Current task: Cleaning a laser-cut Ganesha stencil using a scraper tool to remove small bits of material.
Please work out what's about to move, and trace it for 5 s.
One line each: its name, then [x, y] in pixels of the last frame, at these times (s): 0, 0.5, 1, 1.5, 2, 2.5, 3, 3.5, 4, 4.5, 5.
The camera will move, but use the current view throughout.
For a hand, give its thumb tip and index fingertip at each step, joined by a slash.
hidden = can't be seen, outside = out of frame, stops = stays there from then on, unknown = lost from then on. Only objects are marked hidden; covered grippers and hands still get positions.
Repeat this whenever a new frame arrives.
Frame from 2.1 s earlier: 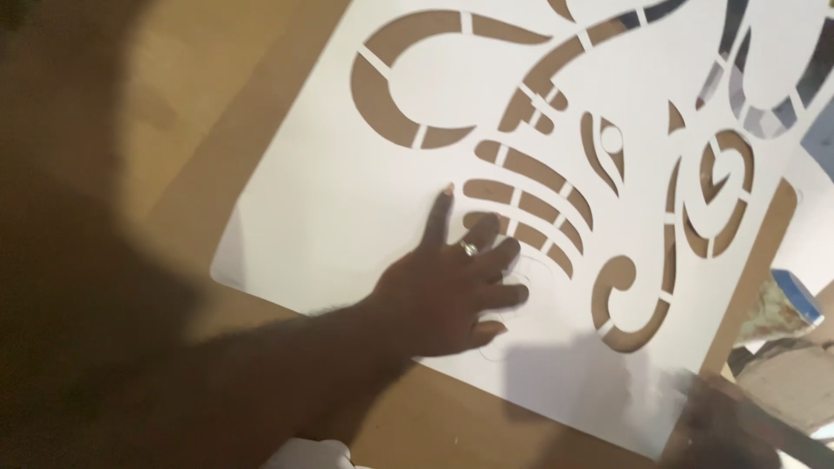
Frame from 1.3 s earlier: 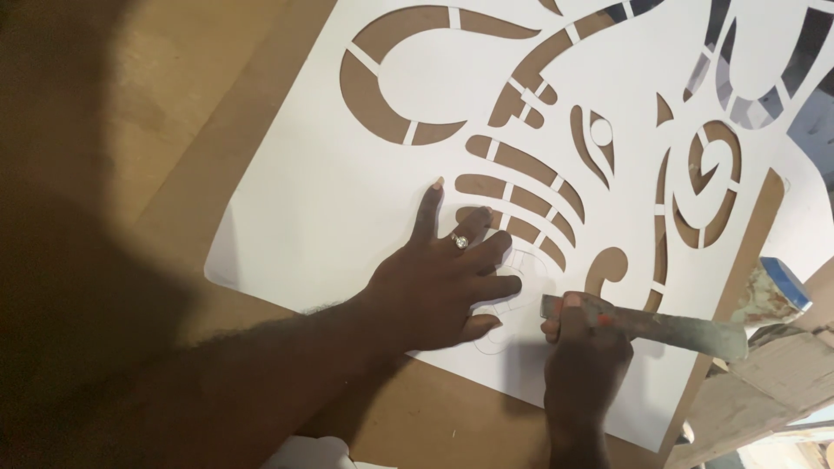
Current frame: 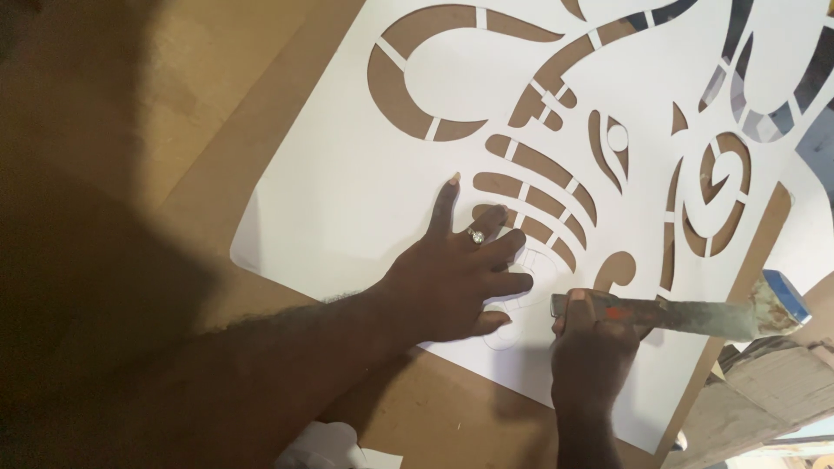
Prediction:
flat metal scraper blade: [653, 314] [650, 310] [644, 315] [636, 321] [627, 327] [624, 328] [622, 326] [620, 326] [642, 346] [657, 321] [667, 321]
right hand: [572, 307]/[565, 306] [571, 302]/[563, 313] [557, 309]/[560, 312] [563, 308]/[545, 310] [556, 309]/[543, 306] [551, 306]/[535, 308] [550, 307]/[535, 310] [552, 303]/[536, 305] [590, 303]/[568, 295] [604, 278]/[578, 262] [608, 284]/[581, 264]

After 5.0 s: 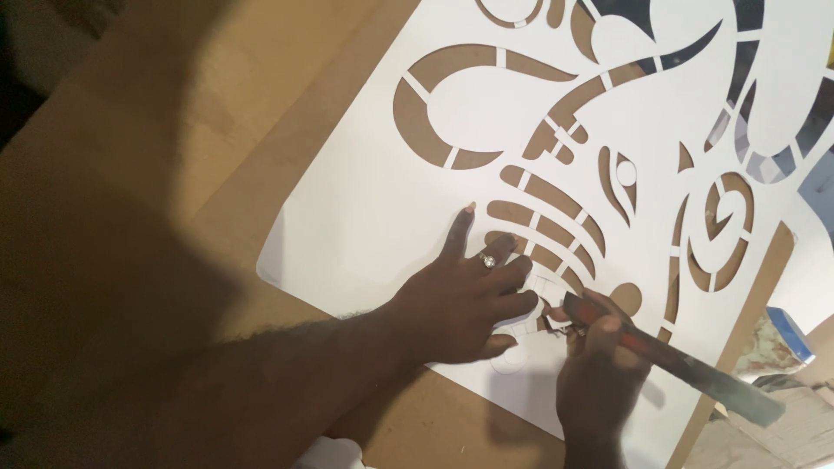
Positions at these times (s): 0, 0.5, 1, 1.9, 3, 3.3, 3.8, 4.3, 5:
flat metal scraper blade: [670, 360] [681, 336] [674, 329] [655, 343] [661, 335] [663, 332] [633, 289] [634, 273] [650, 310]
left hand: [506, 346]/[522, 299] [508, 344]/[522, 301] [507, 345]/[524, 296] [507, 342]/[527, 283] [510, 332]/[526, 271] [512, 322]/[522, 281] [509, 316]/[513, 281] [511, 312]/[517, 277] [510, 318]/[523, 276]
right hand: [612, 319]/[586, 298] [587, 311]/[600, 296] [651, 298]/[614, 286] [635, 309]/[600, 296] unknown

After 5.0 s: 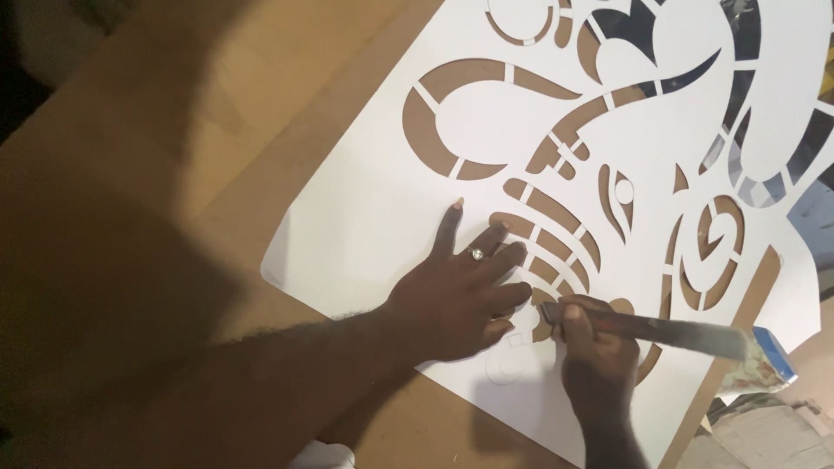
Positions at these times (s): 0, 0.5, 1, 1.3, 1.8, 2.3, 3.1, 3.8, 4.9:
flat metal scraper blade: [644, 328] [617, 309] [612, 305] [588, 292] [638, 304] [621, 306] [598, 301] [622, 330] [646, 327]
left hand: [506, 329]/[521, 289] [504, 327]/[511, 294] [505, 327]/[510, 296] [506, 330]/[513, 299] [504, 331]/[510, 299] [501, 335]/[519, 307] [498, 335]/[517, 309] [500, 335]/[519, 295] [501, 342]/[514, 305]
right hand: [577, 311]/[560, 310] [553, 306]/[542, 301] [550, 302]/[543, 298] [546, 304]/[537, 300] [561, 307]/[551, 306] [554, 304]/[547, 300] [547, 307]/[546, 307] [556, 310]/[551, 305] [570, 312]/[562, 312]

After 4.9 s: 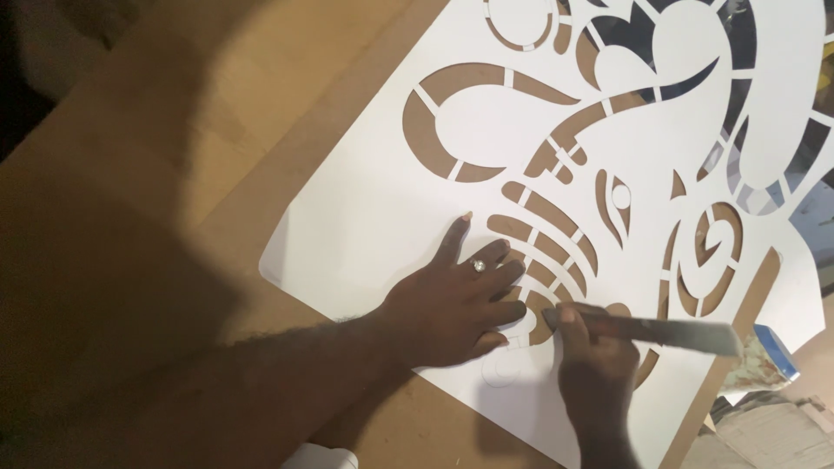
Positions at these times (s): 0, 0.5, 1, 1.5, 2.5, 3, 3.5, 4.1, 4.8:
white Ganesha stencil sheet: [555, 211] [555, 211] [555, 211] [555, 211] [555, 211] [538, 210] [519, 205] [516, 212] [516, 212]
flat metal scraper blade: [640, 330] [627, 392] [618, 383] [620, 388] hidden hidden outside [589, 401] [594, 392]
left hand: [497, 346]/[509, 310] [497, 351]/[506, 313] [493, 349]/[506, 309] [492, 349]/[507, 310] [494, 351]/[507, 311] [491, 349]/[507, 314] [487, 359]/[511, 315] [494, 333]/[505, 292] [493, 339]/[504, 279]
right hand: [566, 315]/[557, 315] [562, 358]/[549, 366] [556, 358]/[544, 354] [555, 364]/[548, 354] unknown

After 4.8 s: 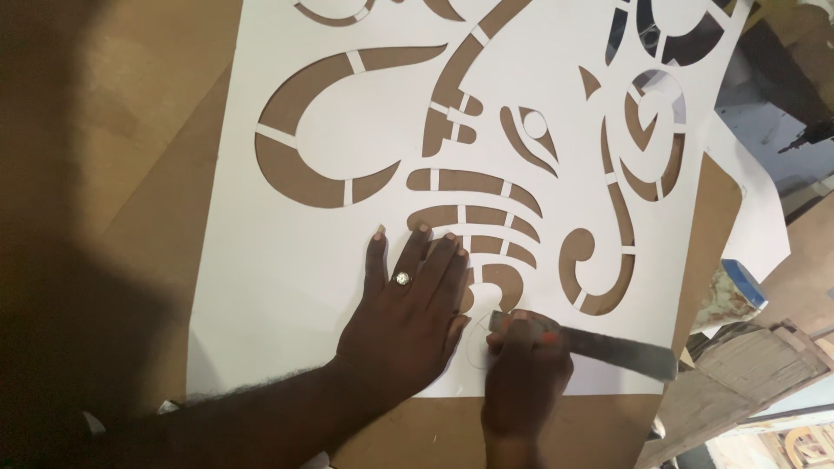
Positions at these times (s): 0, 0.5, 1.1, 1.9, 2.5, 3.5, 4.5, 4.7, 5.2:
flat metal scraper blade: [584, 344] [579, 335] [574, 333] [565, 332] [560, 332] [551, 336] [536, 348] [545, 344] [581, 354]
right hand: [525, 320]/[507, 319] [513, 321]/[502, 320] [501, 320]/[496, 330] [495, 328]/[491, 323] [484, 335]/[486, 320] [483, 334]/[477, 343] [478, 348]/[477, 354] [483, 351]/[482, 356] [519, 324]/[505, 332]

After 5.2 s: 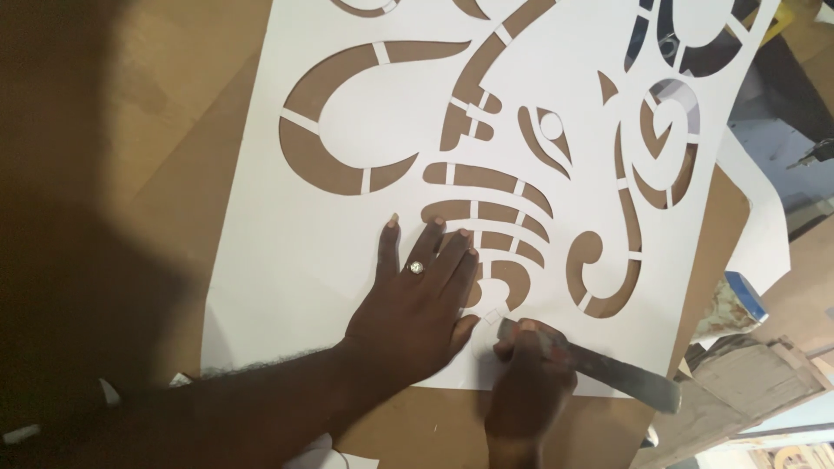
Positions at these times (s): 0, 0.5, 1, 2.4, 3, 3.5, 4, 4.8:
flat metal scraper blade: [589, 363] [586, 365] [589, 359] [570, 346] [566, 347] [559, 347] [554, 349] [758, 341]
right hand: [529, 328]/[514, 336] [528, 329]/[515, 328] [526, 330]/[516, 324] [497, 338]/[498, 335] [495, 339]/[494, 340] [496, 337]/[490, 351] [490, 343]/[486, 347] [699, 303]/[674, 298]

